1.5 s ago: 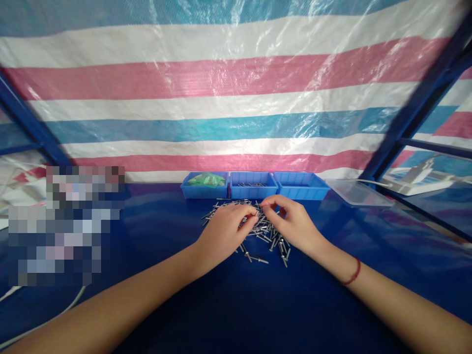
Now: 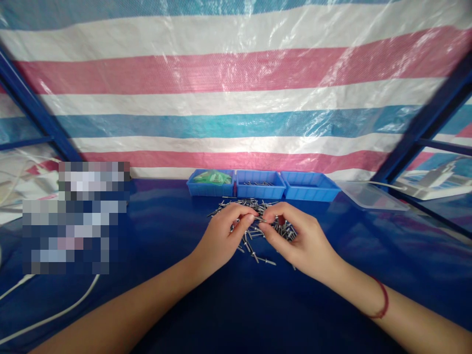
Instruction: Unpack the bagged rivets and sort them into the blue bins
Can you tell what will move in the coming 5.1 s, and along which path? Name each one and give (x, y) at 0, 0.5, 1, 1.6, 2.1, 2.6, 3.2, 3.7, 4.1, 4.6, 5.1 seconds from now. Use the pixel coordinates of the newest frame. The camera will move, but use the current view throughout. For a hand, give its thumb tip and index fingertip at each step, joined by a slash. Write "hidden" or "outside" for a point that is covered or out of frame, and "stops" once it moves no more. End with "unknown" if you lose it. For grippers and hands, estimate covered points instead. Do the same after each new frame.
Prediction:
silver blind rivet: (260, 218) (268, 172) hidden hidden hidden hidden hidden hidden hidden hidden hidden
silver blind rivet: hidden hidden hidden hidden hidden (261, 221) (259, 224) (257, 223) (259, 226) (265, 206) hidden
left hand: (252, 217)/(257, 220) (253, 218)/(258, 212) (285, 257)/(292, 251) (285, 236)/(283, 239) (287, 236)/(285, 242) (260, 225)/(263, 222) (256, 228)/(259, 228) (254, 225)/(256, 221) (254, 226)/(258, 227) (249, 220)/(254, 214) (262, 240)/(268, 236)
right hand: (264, 225)/(265, 225) (271, 172)/(272, 176) (284, 198)/(282, 201) (289, 201)/(284, 203) (288, 203)/(283, 205) (269, 216)/(268, 224) (256, 229)/(257, 246) (258, 225)/(259, 227) (262, 233)/(260, 230) (271, 208)/(275, 213) (271, 174)/(276, 176)

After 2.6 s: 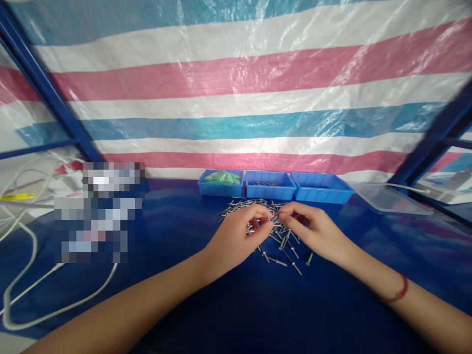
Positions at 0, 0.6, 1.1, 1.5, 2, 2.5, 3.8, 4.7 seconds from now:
silver blind rivet: (272, 219) (270, 222) (268, 221) (271, 225) (276, 205) hidden hidden hidden
left hand: (271, 224)/(274, 221) (267, 227)/(270, 226) (265, 223)/(266, 220) (265, 224)/(268, 225) (260, 219)/(264, 213) (273, 238)/(279, 234) (301, 219)/(299, 219) (268, 215)/(273, 213)
right hand: (280, 215)/(279, 223) (268, 227)/(269, 244) (269, 224)/(270, 226) (273, 232)/(271, 228) (282, 208)/(286, 213) (281, 173)/(286, 176) (297, 194)/(294, 201) (272, 213)/(270, 230)

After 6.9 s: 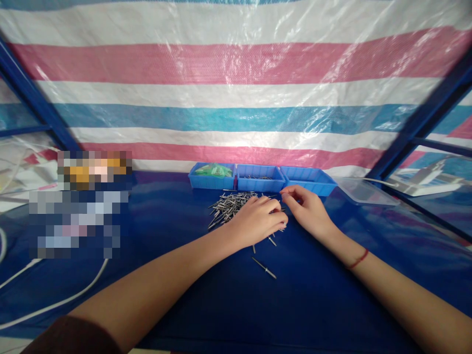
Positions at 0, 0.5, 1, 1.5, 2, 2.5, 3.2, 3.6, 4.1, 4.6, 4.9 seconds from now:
silver blind rivet: hidden (272, 193) (273, 199) (265, 204) (272, 212) hidden hidden hidden hidden hidden hidden
left hand: (285, 224)/(282, 223) (272, 203)/(276, 202) (271, 205)/(275, 203) (261, 207)/(264, 203) (268, 210)/(272, 214) (261, 219)/(269, 218) (274, 228)/(273, 229) (267, 227)/(269, 229) (262, 196)/(266, 197) (263, 196)/(270, 199) (268, 200)/(270, 196)
right hand: (283, 194)/(280, 195) (277, 196)/(273, 206) (276, 198)/(272, 214) (270, 207)/(267, 210) (276, 215)/(280, 220) (268, 167)/(271, 169) (278, 193)/(276, 195) (277, 196)/(274, 196) (267, 204)/(264, 206) (268, 198)/(263, 215) (270, 198)/(267, 209)

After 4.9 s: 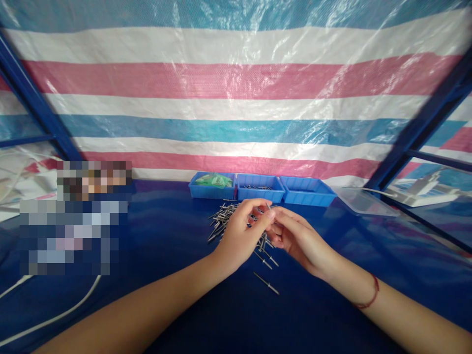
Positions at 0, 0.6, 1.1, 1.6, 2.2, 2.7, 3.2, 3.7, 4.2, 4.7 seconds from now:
silver blind rivet: (271, 208) (274, 216) (267, 171) hidden hidden hidden hidden hidden hidden hidden
left hand: (270, 213)/(271, 208) (269, 216)/(274, 218) (259, 212)/(264, 207) (272, 241)/(271, 242) (272, 227)/(271, 229) (266, 212)/(269, 212) (261, 209)/(263, 209) (261, 210)/(264, 212) (261, 224)/(265, 221) (272, 245)/(271, 244)
right hand: (271, 211)/(269, 222) (276, 222)/(276, 223) (269, 171)/(271, 178) (280, 197)/(280, 206) (278, 205)/(281, 218) (268, 213)/(269, 228) (271, 214)/(272, 211) (273, 213)/(271, 214) (267, 181)/(268, 176) (278, 209)/(275, 206)

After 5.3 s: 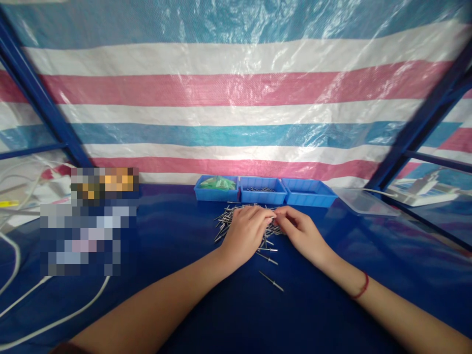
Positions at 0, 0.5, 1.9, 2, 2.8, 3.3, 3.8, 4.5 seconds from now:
silver blind rivet: (274, 216) (272, 215) (266, 183) hidden hidden hidden hidden hidden
silver blind rivet: hidden hidden hidden hidden hidden (271, 212) (263, 207) (267, 221)
left hand: (269, 219)/(275, 219) (270, 218)/(275, 220) (266, 184)/(265, 189) (266, 177)/(264, 179) (256, 213)/(264, 213) (266, 221)/(272, 213) (258, 205)/(260, 208) (265, 213)/(265, 223)
right hand: (275, 215)/(273, 221) (272, 215)/(271, 230) (290, 203)/(290, 215) (292, 201)/(293, 213) (287, 229)/(282, 231) (286, 215)/(282, 219) (265, 210)/(260, 214) (273, 223)/(275, 231)

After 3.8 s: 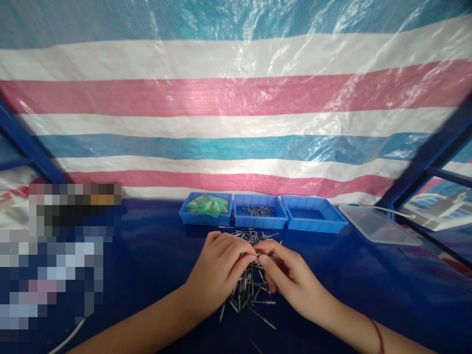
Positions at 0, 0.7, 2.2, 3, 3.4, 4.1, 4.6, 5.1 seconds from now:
silver blind rivet: (257, 256) (263, 275) hidden hidden hidden hidden hidden hidden
left hand: (252, 255)/(254, 258) (260, 266)/(261, 275) (276, 266)/(277, 262) (275, 261)/(278, 262) (275, 257)/(274, 262) (260, 212)/(263, 207) (279, 257)/(279, 261) (279, 260)/(279, 264)
right hand: (260, 261)/(254, 262) (270, 283)/(273, 291) (288, 260)/(282, 264) (287, 264)/(280, 259) (285, 262)/(277, 260) (291, 263)/(286, 267) (288, 255)/(285, 249) (286, 260)/(284, 261)

